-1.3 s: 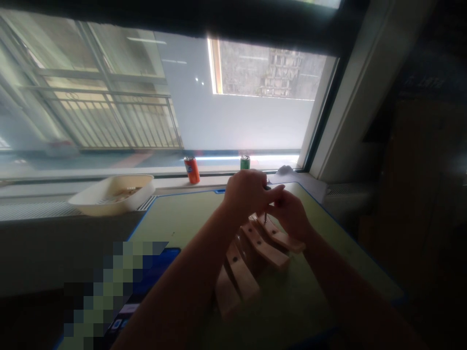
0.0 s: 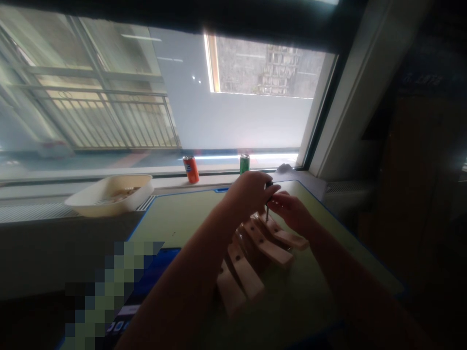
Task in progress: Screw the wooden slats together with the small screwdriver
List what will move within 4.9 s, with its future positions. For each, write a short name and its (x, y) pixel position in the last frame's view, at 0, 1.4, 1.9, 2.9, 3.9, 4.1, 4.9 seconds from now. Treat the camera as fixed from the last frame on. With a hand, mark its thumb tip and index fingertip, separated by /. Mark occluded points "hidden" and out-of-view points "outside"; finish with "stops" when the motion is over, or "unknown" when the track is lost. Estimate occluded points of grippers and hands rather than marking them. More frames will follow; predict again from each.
small black-handled screwdriver: (268, 199) (275, 202) (288, 208) (284, 203) (300, 191) (281, 202) (272, 210)
curved wooden slat assembly: (254, 255) (254, 255) (255, 246) (248, 232) (248, 234) (246, 235) (246, 237)
left hand: (282, 188)/(272, 191) (284, 193)/(280, 195) (254, 217)/(240, 201) (258, 197)/(267, 189) (274, 203)/(277, 194) (258, 218)/(267, 208) (253, 224)/(261, 225)
right hand: (270, 206)/(266, 202) (271, 205)/(272, 203) (278, 207)/(277, 209) (274, 204)/(274, 209) (285, 192)/(283, 190) (278, 203)/(278, 205) (269, 219)/(270, 221)

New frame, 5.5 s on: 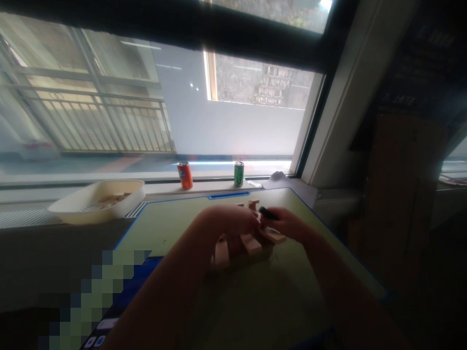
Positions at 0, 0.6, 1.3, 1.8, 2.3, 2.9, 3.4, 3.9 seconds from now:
small black-handled screwdriver: (266, 214) (267, 214) (264, 216) (265, 215) (265, 213) (266, 213) (285, 204) (268, 189)
right hand: (262, 221)/(261, 223) (263, 222)/(262, 224) (261, 224)/(257, 225) (263, 223)/(260, 224) (262, 220)/(261, 224) (264, 224)/(262, 222) (273, 198)/(280, 207) (255, 189)/(269, 197)

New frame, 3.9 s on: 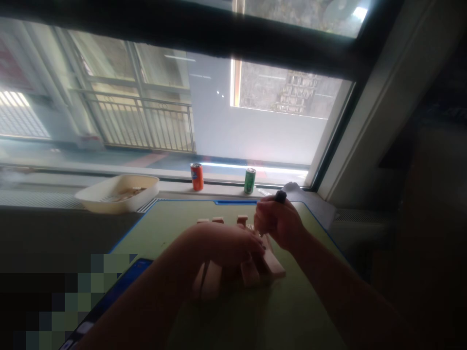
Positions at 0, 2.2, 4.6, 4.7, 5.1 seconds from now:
small black-handled screwdriver: (276, 208) (277, 216) (276, 221) stops
right hand: (260, 206)/(276, 217) (265, 212)/(279, 221) (260, 220)/(271, 227) stops

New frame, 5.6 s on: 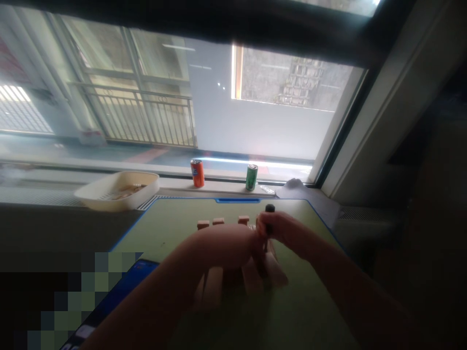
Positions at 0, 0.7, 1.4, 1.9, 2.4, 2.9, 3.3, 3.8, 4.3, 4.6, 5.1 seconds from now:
small black-handled screwdriver: (269, 222) (277, 233) (275, 222) (274, 225) (279, 225) (277, 228) (281, 235) (279, 229) (279, 231) (280, 231) (278, 228)
left hand: (257, 255)/(260, 256) (267, 248)/(268, 240) (279, 239)/(276, 233) (277, 247)/(274, 235) (279, 239)/(277, 230) (276, 241)/(278, 236) (274, 238)/(274, 235) (280, 243)/(278, 235) (283, 244)/(283, 239) (282, 247)/(278, 238) (282, 249)/(279, 236)
right hand: (264, 213)/(265, 234) (272, 221)/(270, 213) (272, 223)/(278, 225) (281, 225)/(270, 217) (282, 226)/(273, 218) (283, 227)/(275, 219) (279, 232)/(272, 222) (291, 232)/(271, 226) (284, 232)/(273, 223) (275, 228)/(287, 221) (273, 227)/(271, 226)

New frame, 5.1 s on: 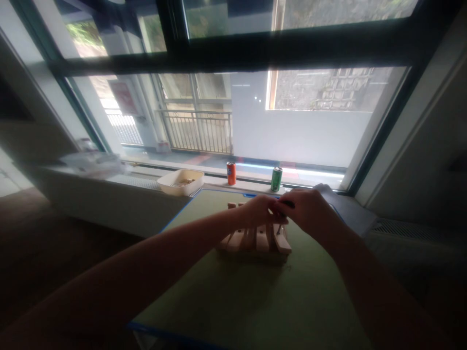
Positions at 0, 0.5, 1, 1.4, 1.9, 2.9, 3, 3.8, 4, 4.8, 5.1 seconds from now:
left hand: (285, 225)/(286, 218) (287, 223)/(287, 220) (285, 225)/(282, 220) (279, 227)/(282, 223) (287, 226)/(285, 220) (285, 225)/(283, 219) (284, 223)/(286, 219) (281, 229)/(283, 227) (281, 227)/(286, 219) (282, 223)/(285, 221) (281, 221)/(282, 216)
right hand: (278, 205)/(279, 207) (280, 203)/(291, 208) (276, 204)/(287, 208) (281, 213)/(279, 208) (282, 207)/(292, 211) (281, 205)/(298, 211) (280, 205)/(291, 207) (281, 213)/(283, 214) (282, 206)/(296, 214) (283, 207)/(297, 213) (278, 205)/(281, 202)

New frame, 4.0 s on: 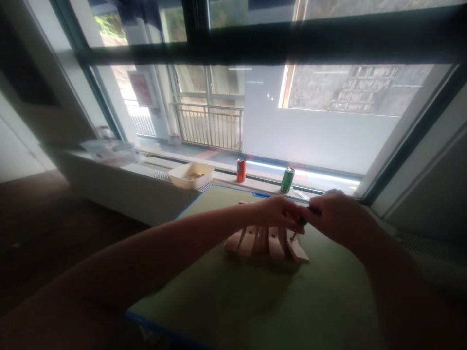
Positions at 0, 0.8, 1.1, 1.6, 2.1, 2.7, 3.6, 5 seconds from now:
small black-handled screwdriver: (304, 219) (306, 222) (303, 215) (318, 203) (343, 221) (312, 248) (312, 257) (311, 250)
left hand: (299, 234)/(305, 226) (299, 230)/(302, 228) (300, 228)/(299, 222) (266, 188)/(272, 185) (246, 218)/(240, 202) (248, 215)/(248, 199) (250, 239)/(249, 199) (255, 236)/(256, 202)
right hand: (303, 212)/(316, 222) (303, 213)/(317, 221) (298, 211)/(300, 207) (319, 198)/(326, 202) (345, 220)/(342, 225) (308, 233)/(314, 235) (309, 235)/(316, 240) (311, 228)/(317, 241)

